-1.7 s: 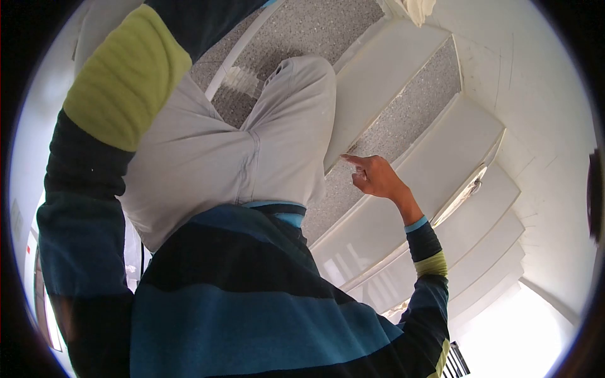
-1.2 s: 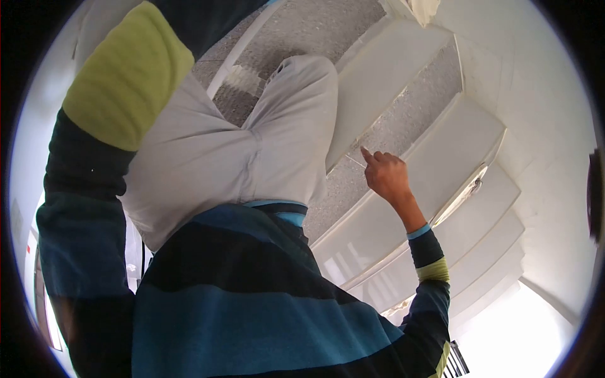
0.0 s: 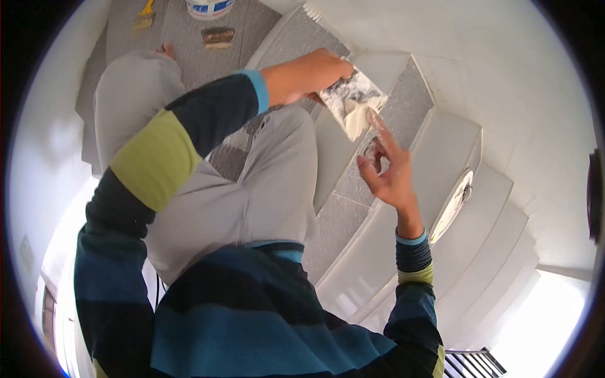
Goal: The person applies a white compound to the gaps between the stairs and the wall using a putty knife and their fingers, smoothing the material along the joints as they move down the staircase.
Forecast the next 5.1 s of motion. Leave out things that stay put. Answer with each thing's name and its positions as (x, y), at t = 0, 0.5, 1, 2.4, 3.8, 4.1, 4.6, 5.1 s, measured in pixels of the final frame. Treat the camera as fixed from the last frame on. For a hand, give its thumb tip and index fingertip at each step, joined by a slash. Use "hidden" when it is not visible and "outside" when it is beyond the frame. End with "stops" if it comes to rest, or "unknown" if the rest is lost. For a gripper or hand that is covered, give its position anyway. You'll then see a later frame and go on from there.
wide putty knife loaded with white compound: (353, 99) (357, 44) (354, 44) (348, 41) stops
left hand: (351, 71)/(353, 82) (337, 27)/(341, 27) (326, 42)/(323, 31) (323, 40)/(320, 27) (321, 42)/(321, 30) (323, 46)/(326, 34) (318, 42)/(321, 34) (319, 37)/(323, 27)
right hand: (365, 159)/(371, 111) (381, 168)/(374, 138) (374, 147)/(369, 119) (373, 169)/(356, 142) (360, 178)/(349, 151) (354, 190)/(342, 161) (367, 176)/(353, 152) (362, 167)/(349, 143)

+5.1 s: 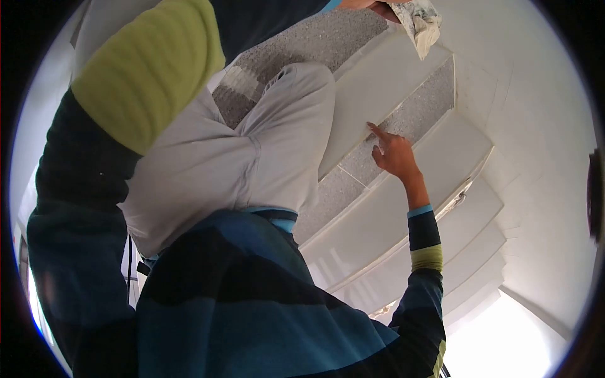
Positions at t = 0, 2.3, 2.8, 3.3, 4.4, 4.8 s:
wide putty knife loaded with white compound: (419, 21) hidden hidden (414, 33) hidden (419, 42)

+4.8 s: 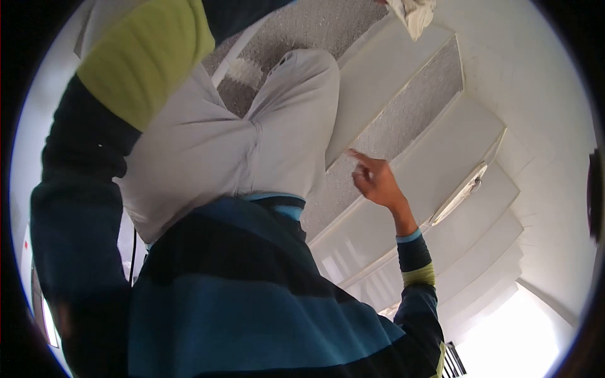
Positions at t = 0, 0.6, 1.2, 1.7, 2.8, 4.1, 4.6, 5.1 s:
wide putty knife loaded with white compound: (413, 12) (414, 163) (298, 82) outside outside (300, 93) (296, 112) (298, 108)
left hand: outside (414, 134)/(415, 138) (265, 88)/(270, 47) unknown
right hand: (363, 173)/(356, 144) (410, 188)/(447, 147) (404, 147)/(426, 133) (392, 141)/(405, 151) (384, 150)/(394, 157) (384, 159)/(396, 153) (306, 170)/(320, 141) (313, 185)/(319, 149)

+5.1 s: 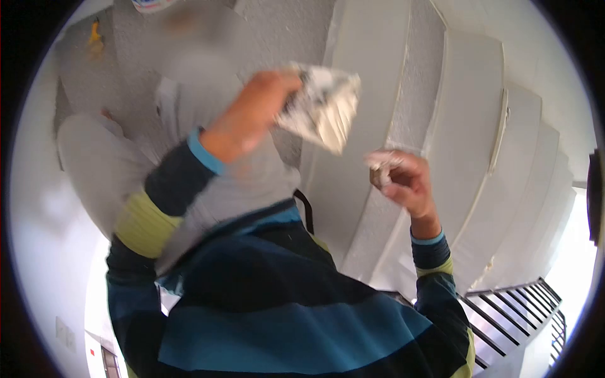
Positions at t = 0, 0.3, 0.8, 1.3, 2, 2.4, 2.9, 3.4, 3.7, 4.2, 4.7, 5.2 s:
wide putty knife loaded with white compound: (320, 105) (285, 66) (287, 78) (287, 81) (285, 82) (284, 78) (283, 75) (283, 75) (281, 76) (284, 83) (317, 137) (301, 105)
left hand: (294, 116)/(303, 85) (259, 78)/(263, 60) (268, 65)/(275, 59) (267, 61)/(276, 62) (266, 60)/(275, 64) (264, 60)/(276, 64) (261, 61)/(271, 66) (259, 61)/(271, 65) (257, 62)/(271, 65) (260, 67)/(271, 71) (309, 113)/(317, 114) (286, 90)/(298, 91)
right hand: (382, 187)/(370, 140) (400, 183)/(390, 145) (397, 172)/(383, 136) (402, 164)/(382, 139) (399, 186)/(376, 159) (404, 175)/(386, 151) (404, 160)/(381, 136) (394, 198)/(371, 175) (397, 187)/(375, 167) (392, 192)/(371, 174) (358, 188)/(350, 140) (390, 201)/(371, 170)

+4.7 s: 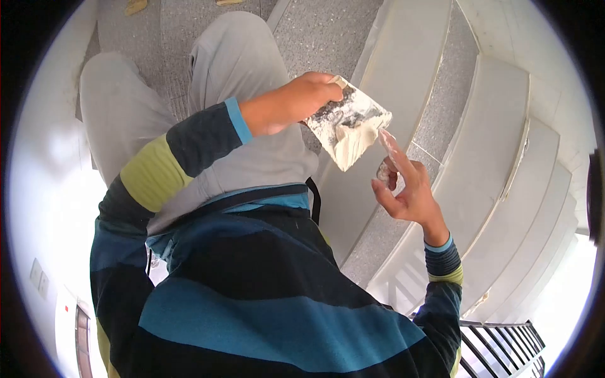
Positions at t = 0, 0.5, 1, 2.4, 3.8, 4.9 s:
wide putty knife loaded with white compound: (346, 121) (335, 88) (329, 84) (327, 81) (363, 155) (341, 90)
left hand: (343, 95)/(349, 99) (323, 70)/(334, 74) (313, 66)/(325, 74) (311, 65)/(324, 71) (349, 124)/(361, 126) (321, 66)/(334, 73)
right hand: (379, 182)/(380, 129) (406, 205)/(393, 168) (409, 203)/(390, 177) (420, 187)/(404, 160) (387, 203)/(395, 146) (411, 196)/(393, 169)

